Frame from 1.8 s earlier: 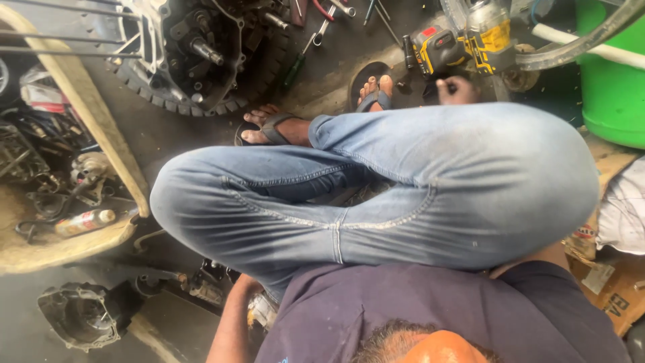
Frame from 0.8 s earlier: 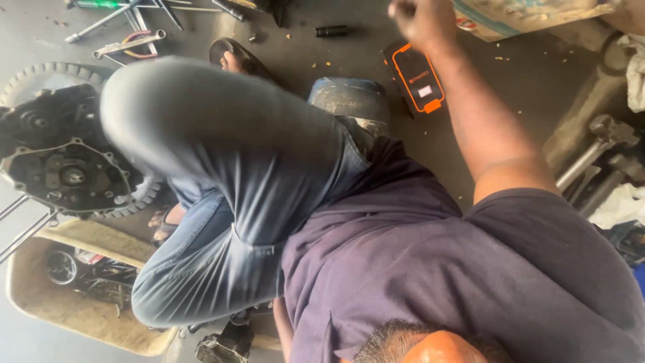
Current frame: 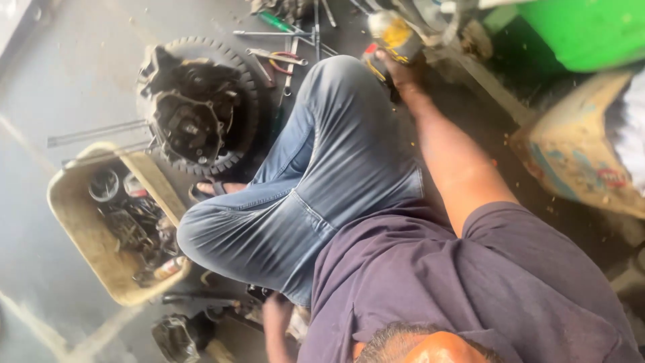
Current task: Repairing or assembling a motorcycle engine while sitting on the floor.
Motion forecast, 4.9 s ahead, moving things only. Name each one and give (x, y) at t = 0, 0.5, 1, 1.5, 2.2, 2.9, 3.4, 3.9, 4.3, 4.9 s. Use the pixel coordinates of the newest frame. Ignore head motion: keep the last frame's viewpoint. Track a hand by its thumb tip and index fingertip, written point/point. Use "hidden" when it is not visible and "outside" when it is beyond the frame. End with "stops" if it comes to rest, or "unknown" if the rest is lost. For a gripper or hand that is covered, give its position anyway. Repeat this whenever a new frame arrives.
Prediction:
yellow cordless impact wrench: (391, 42) (425, 118) (337, 198) (360, 206) (370, 182) (399, 181) (390, 181) (385, 188) (375, 193) (367, 194)
black impact socket: hidden hidden hidden (426, 103) (455, 107) hidden hidden hidden hidden hidden
silver socket: hidden hidden hidden hidden hidden hidden (414, 120) (429, 116) (430, 115) (417, 126)
left hand: (291, 295)/(283, 286) (285, 202)/(285, 194) (426, 151)/(426, 135) (428, 181)/(428, 155) (407, 176)/(413, 157) (428, 183)/(426, 154) (416, 178)/(419, 161) (418, 182)/(421, 164) stops
right hand: (376, 55)/(389, 45) (422, 108)/(424, 97) (410, 185)/(409, 151) (431, 76)/(426, 88) (446, 114)/(452, 102) (393, 130)/(380, 161) (434, 115)/(423, 112) (439, 93)/(431, 102) (430, 110)/(429, 105) (432, 103)/(418, 113)

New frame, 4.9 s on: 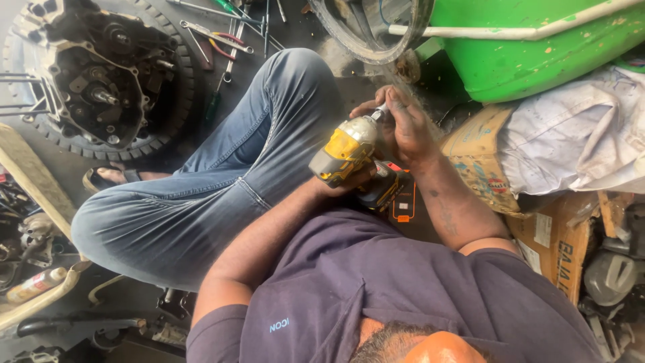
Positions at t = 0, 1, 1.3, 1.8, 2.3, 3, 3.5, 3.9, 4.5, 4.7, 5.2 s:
yellow cordless impact wrench: (352, 157) (356, 157) (391, 149) (277, 124) (255, 116) (254, 114) (252, 124) (253, 123) (250, 120) stops
silver socket: (380, 112) (371, 104) (383, 93) (206, 105) (191, 104) (193, 99) stops
left hand: (373, 172)/(378, 156) (378, 175)/(371, 153) (384, 194)/(367, 136) (214, 98)/(224, 76) (202, 94)/(202, 84) (203, 92)/(201, 80) (206, 97)/(203, 85) (203, 96)/(202, 85) (200, 95)/(196, 86) (199, 94)/(197, 84) (200, 92)/(198, 78)
right hand: (394, 90)/(381, 100) (394, 195)/(372, 118) (373, 164)/(375, 139) (270, 115)/(257, 105) (240, 106)/(233, 104) (247, 100)/(224, 94) (238, 109)/(223, 102) (240, 107)/(224, 100) (239, 104)/(216, 97) (238, 110)/(212, 101) (241, 112)/(212, 98)

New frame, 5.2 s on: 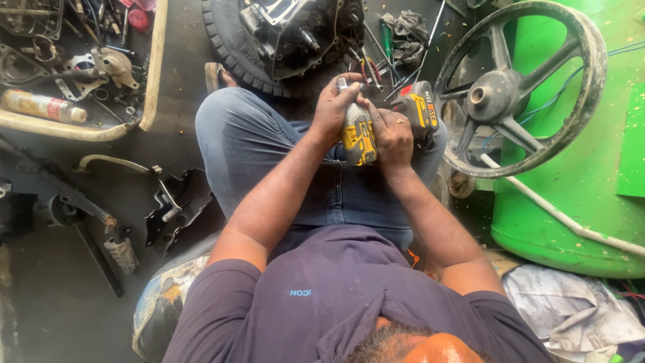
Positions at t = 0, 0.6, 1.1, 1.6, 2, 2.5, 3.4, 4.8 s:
yellow cordless impact wrench: (373, 129) (372, 131) (365, 107) (356, 70) (354, 66) (359, 61) (351, 63) (350, 63)
silver socket: (343, 84) (344, 84) (332, 63) (326, 37) (325, 33) (327, 32) hidden (319, 32)
left hand: (356, 84)/(359, 75) (359, 86)/(363, 77) (342, 63)/(350, 51) (340, 53)/(347, 42) (339, 50)/(351, 42) (347, 52)/(350, 44) (335, 49)/(351, 44) (337, 48)/(352, 47)
right hand: (371, 121)/(370, 97) (374, 117)/(372, 108) (364, 101)/(363, 84) (344, 79)/(347, 61) (350, 73)/(356, 51) (350, 80)/(352, 64) (346, 75)/(353, 53) (343, 75)/(348, 55)

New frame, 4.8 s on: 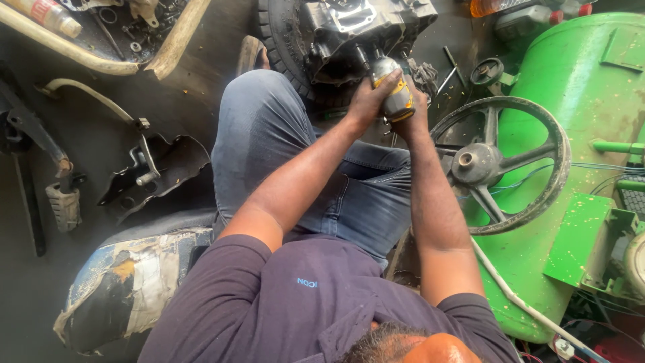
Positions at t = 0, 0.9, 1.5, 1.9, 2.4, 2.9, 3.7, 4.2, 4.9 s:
left hand: (395, 74)/(401, 79) (402, 75)/(397, 76) (397, 75)/(391, 74) (395, 74)/(396, 75) (393, 75)/(393, 75) (392, 73)/(393, 73) (393, 73)/(391, 72) (393, 73)/(377, 77) (362, 46)/(368, 53)
right hand: (381, 100)/(393, 85) (380, 103)/(389, 91) (376, 103)/(389, 90) (377, 101)/(388, 88) (377, 102)/(388, 89) (379, 102)/(386, 93) (378, 105)/(387, 93) (376, 102)/(382, 95) (378, 100)/(381, 90)

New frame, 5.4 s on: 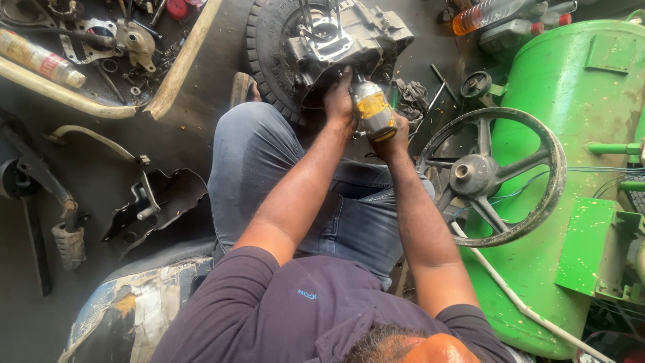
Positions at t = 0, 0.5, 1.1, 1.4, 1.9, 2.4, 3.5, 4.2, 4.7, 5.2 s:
yellow cordless impact wrench: (375, 112) (375, 113) (377, 113) (374, 115) (373, 126) (429, 93) hidden hidden hidden (427, 47)
left hand: (347, 68)/(352, 73) (349, 70)/(351, 74) (348, 70)/(351, 75) (348, 70)/(351, 75) (346, 70)/(344, 72) (332, 71)/(335, 69) (334, 70)/(334, 69) (336, 72)/(335, 71) (333, 74)/(332, 72) (327, 62)/(341, 65)
right hand: (367, 119)/(370, 108) (366, 122)/(369, 114) (363, 122)/(366, 115) (365, 122)/(367, 112) (365, 129)/(372, 114) (405, 89)/(410, 87) unknown

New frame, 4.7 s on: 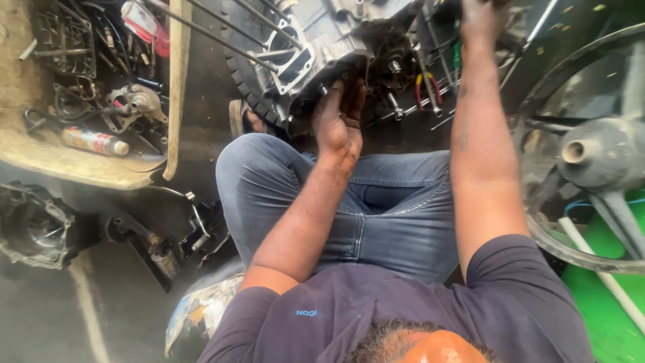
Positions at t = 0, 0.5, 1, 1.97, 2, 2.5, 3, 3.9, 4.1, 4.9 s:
left hand: (339, 85)/(341, 78) (320, 87)/(347, 74) (314, 97)/(344, 79) (311, 103)/(339, 87) (311, 104)/(339, 87) (317, 100)/(344, 84) (311, 106)/(344, 83) (312, 105)/(343, 87) (307, 107)/(339, 89) (371, 191)/(374, 176)

